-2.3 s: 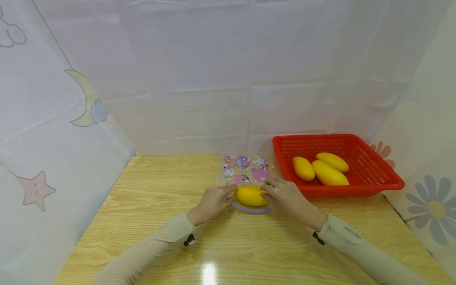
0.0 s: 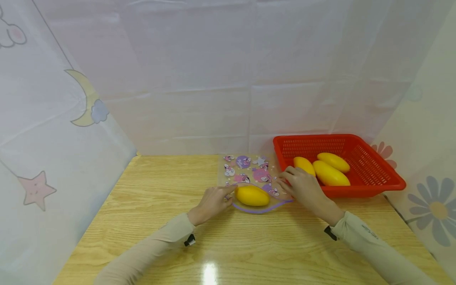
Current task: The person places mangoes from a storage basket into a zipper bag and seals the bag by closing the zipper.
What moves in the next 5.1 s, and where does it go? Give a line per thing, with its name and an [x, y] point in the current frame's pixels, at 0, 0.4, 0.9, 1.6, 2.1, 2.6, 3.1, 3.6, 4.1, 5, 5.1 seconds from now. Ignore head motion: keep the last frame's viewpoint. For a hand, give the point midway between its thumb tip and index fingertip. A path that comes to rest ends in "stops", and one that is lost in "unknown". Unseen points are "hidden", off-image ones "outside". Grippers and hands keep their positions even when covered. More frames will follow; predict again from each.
right hand: [284, 182] [287, 180] [291, 177] [299, 174] [303, 174] [308, 175] [312, 174] [317, 172] [323, 171] [333, 172] [334, 172]

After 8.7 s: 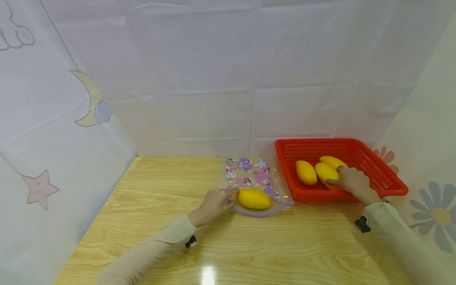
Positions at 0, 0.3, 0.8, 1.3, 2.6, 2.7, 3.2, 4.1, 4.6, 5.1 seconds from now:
large yellow mango: [328, 175] [329, 174] [329, 173] [328, 172] [326, 171] [326, 170] [324, 168] [322, 167] [320, 166] [318, 165]
right hand: [339, 176] [339, 175] [339, 173] [338, 173] [335, 171] [336, 171] [335, 170] [332, 168] [330, 168] [328, 168]

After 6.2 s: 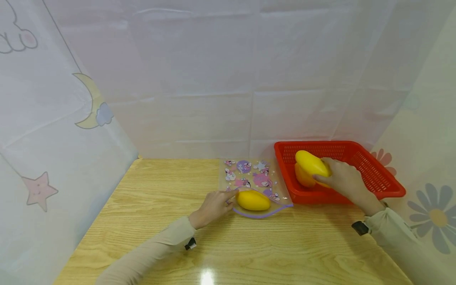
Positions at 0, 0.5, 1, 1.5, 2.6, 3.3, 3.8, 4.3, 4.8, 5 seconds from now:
large yellow mango: [313, 165] [309, 166] [306, 167] [302, 167] [293, 171] [287, 175] [283, 177] [278, 181] [274, 185] [273, 187]
right hand: [323, 170] [319, 170] [316, 170] [313, 171] [304, 174] [298, 179] [295, 181] [291, 184] [286, 189] [285, 190]

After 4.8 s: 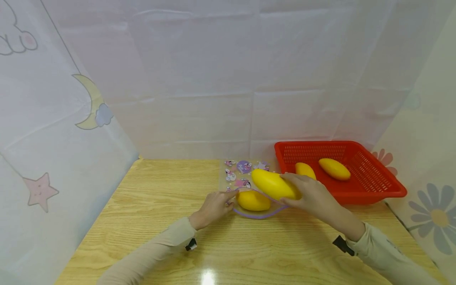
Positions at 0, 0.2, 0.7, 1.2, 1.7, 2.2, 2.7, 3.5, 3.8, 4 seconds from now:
large yellow mango: [274, 185] [273, 187] [268, 197] [262, 205] [260, 207] [259, 207] [258, 207] [256, 208] stops
small orange-yellow mango: [254, 201] [254, 201] [254, 201] hidden hidden hidden hidden [249, 192] stops
right hand: [286, 189] [285, 190] [279, 198] [275, 207] [274, 211] [272, 211] [270, 210] [266, 211] stops

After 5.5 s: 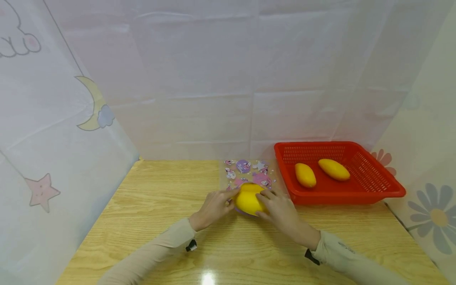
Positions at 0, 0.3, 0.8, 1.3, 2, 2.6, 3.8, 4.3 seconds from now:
right hand: [261, 206] [261, 205] [262, 206] [263, 206] [265, 207] [266, 209] [272, 206] [275, 205]

